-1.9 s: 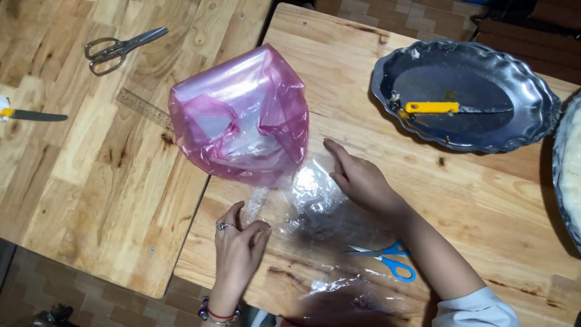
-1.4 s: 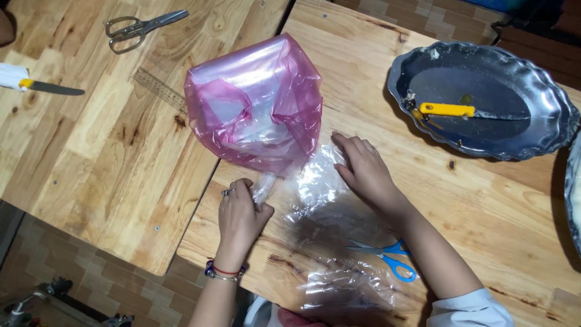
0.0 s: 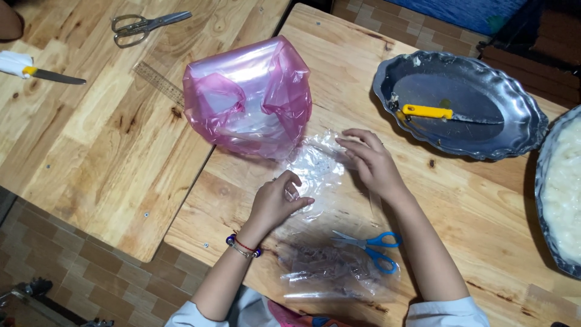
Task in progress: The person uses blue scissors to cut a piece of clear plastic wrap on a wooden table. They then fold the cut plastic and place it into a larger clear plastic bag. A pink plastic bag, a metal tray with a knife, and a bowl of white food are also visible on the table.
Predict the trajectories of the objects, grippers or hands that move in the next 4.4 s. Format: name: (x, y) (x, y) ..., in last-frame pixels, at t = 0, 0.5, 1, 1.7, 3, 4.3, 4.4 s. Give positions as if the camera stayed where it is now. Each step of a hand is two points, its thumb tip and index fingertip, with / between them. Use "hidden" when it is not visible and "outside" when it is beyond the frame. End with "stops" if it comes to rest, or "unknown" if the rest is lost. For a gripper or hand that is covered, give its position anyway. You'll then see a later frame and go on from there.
single clear plastic sheet: hidden hidden hidden hidden (408, 171) (411, 185) (411, 185)
left hand: (308, 202)/(298, 188) (318, 192)/(308, 196) (281, 191)/(271, 186) (309, 183)/(303, 165) (404, 168)/(421, 142) (366, 146)/(433, 153) (364, 145)/(430, 151)
right hand: (348, 153)/(338, 140) (324, 198)/(318, 186) (338, 164)/(344, 163) (343, 158)/(349, 150) (436, 175)/(438, 168) (429, 188)/(431, 183) (431, 186)/(431, 184)

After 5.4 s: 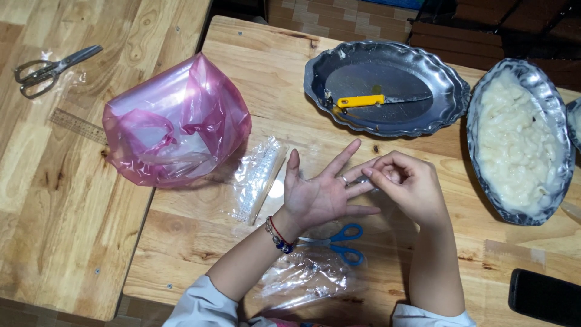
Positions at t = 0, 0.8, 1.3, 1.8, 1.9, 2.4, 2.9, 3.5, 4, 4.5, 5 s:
single clear plastic sheet: (350, 178) (338, 169) (338, 173) (315, 208) (317, 216) (343, 254) (316, 235) (345, 254) (339, 246) (327, 234) (336, 253)
left hand: (292, 152)/(359, 141) (334, 164)/(343, 132) (327, 156)/(339, 127) (310, 195)/(324, 168) (315, 205)/(329, 180) (336, 238)/(360, 225) (301, 205)/(321, 189) (336, 256)/(358, 225) (323, 229)/(350, 214) (317, 219)/(338, 205) (329, 230)/(353, 224)
right hand: (370, 173)/(373, 175) (395, 157)/(392, 142) (378, 195)/(365, 174) (348, 246)/(340, 239) (347, 251)/(342, 244) (360, 238)/(370, 238) (342, 267)/(338, 260) (362, 237)/(368, 239) (361, 243)/(364, 243) (366, 258)/(361, 251) (356, 254)/(356, 253)

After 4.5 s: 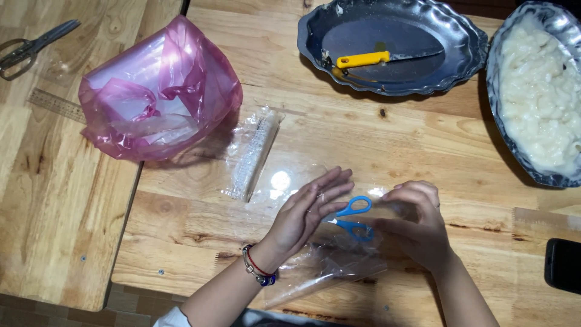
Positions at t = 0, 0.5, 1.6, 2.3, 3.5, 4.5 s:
single clear plastic sheet: (331, 204) (344, 225) (335, 220) (346, 223) (353, 223) (356, 223)
left hand: (319, 186)/(343, 172) (334, 198)/(362, 193) (327, 194)/(352, 189) (344, 211)/(365, 194) (336, 197)/(354, 198) (334, 199)/(348, 197)
right hand: (379, 230)/(372, 222) (366, 225)/(366, 224) (354, 238)/(349, 224) (363, 210)/(364, 208) (377, 200)/(374, 210) (385, 198)/(375, 203)

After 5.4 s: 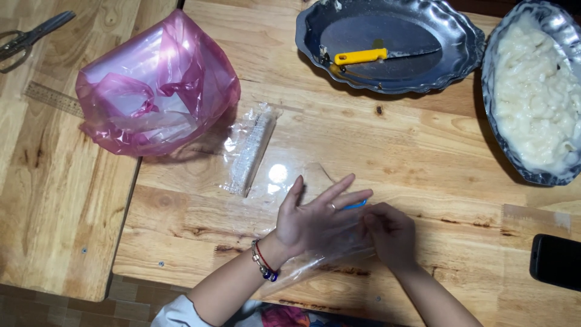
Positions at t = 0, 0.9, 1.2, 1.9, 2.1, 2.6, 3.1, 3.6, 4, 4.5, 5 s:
single clear plastic sheet: (345, 225) (345, 223) (319, 202) (276, 166) (301, 173) (325, 195) (332, 205) (333, 199) (334, 202) (336, 204) (341, 210)
left hand: (302, 177)/(355, 177) (340, 207)/(355, 185) (308, 181)/(325, 162) (245, 153)/(258, 128) (275, 164)/(293, 145) (310, 189)/(331, 176) (318, 192)/(332, 178) (321, 193)/(332, 173) (320, 195)/(324, 164) (325, 201)/(325, 167) (330, 216)/(338, 183)
right hand: (367, 214)/(362, 217) (362, 199)/(358, 201) (386, 182)/(367, 184) (278, 142)/(267, 96) (307, 176)/(293, 167) (338, 201)/(330, 194) (350, 193)/(356, 194) (347, 196)/(354, 195) (343, 201)/(348, 195) (344, 198)/(358, 200) (362, 193)/(374, 209)

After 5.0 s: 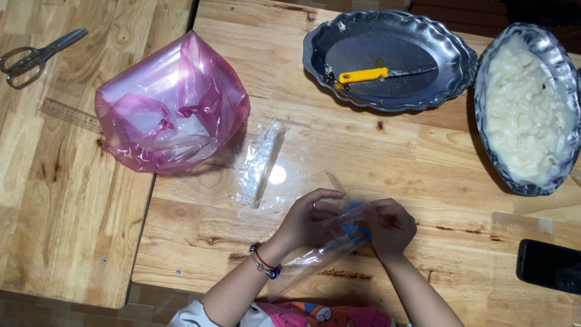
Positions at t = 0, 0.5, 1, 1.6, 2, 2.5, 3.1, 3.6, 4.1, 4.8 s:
single clear plastic sheet: (347, 221) (351, 217) (346, 212) (346, 206) (343, 207) (347, 206) (347, 204) (347, 202) (343, 204) (341, 203)
left hand: (338, 227)/(344, 196) (335, 211)/(336, 188) (329, 205)/(334, 189) (327, 202)/(331, 193) (328, 203)/(332, 195) (329, 206)/(338, 200) (330, 204)/(336, 197) (330, 203)/(330, 188) (336, 213)/(334, 191) (331, 201)/(339, 202)
right hand: (366, 204)/(377, 219) (368, 200)/(380, 209) (361, 200)/(358, 193) (366, 200)/(357, 195) (361, 211)/(360, 209) (360, 210)/(367, 209) (362, 203)/(370, 206) (363, 201)/(380, 189) (349, 207)/(348, 202) (356, 200)/(349, 197)

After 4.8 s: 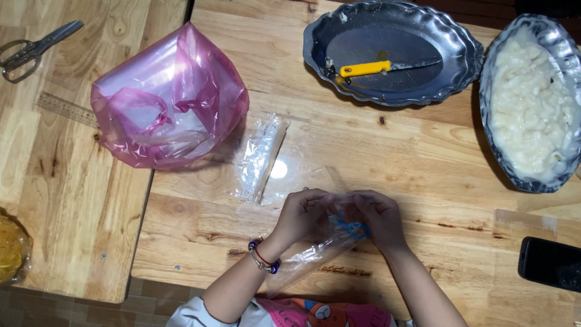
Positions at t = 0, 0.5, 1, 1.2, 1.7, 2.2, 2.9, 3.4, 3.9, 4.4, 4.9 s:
single clear plastic sheet: (341, 199) (344, 199) (345, 199) (349, 199) (352, 199) (350, 205) (344, 203) (341, 203) (343, 205) (343, 203) (342, 218)
left hand: (331, 197)/(339, 198) (328, 197)/(335, 199) (329, 196)/(338, 194) (328, 197)/(337, 194) (338, 205)/(348, 209) (341, 206)/(350, 212) (341, 205)/(349, 203) (344, 209)/(347, 198) (341, 209)/(344, 202) (332, 201)/(337, 197) (340, 216)/(341, 213)
right hand: (357, 196)/(350, 193) (355, 210)/(358, 195) (358, 202)/(364, 194) (358, 202)/(373, 184) (365, 197)/(366, 200) (357, 206)/(363, 202) (353, 207)/(358, 191) (355, 204)/(354, 196) (351, 205)/(350, 197) (358, 202)/(356, 202) (348, 224)/(342, 223)

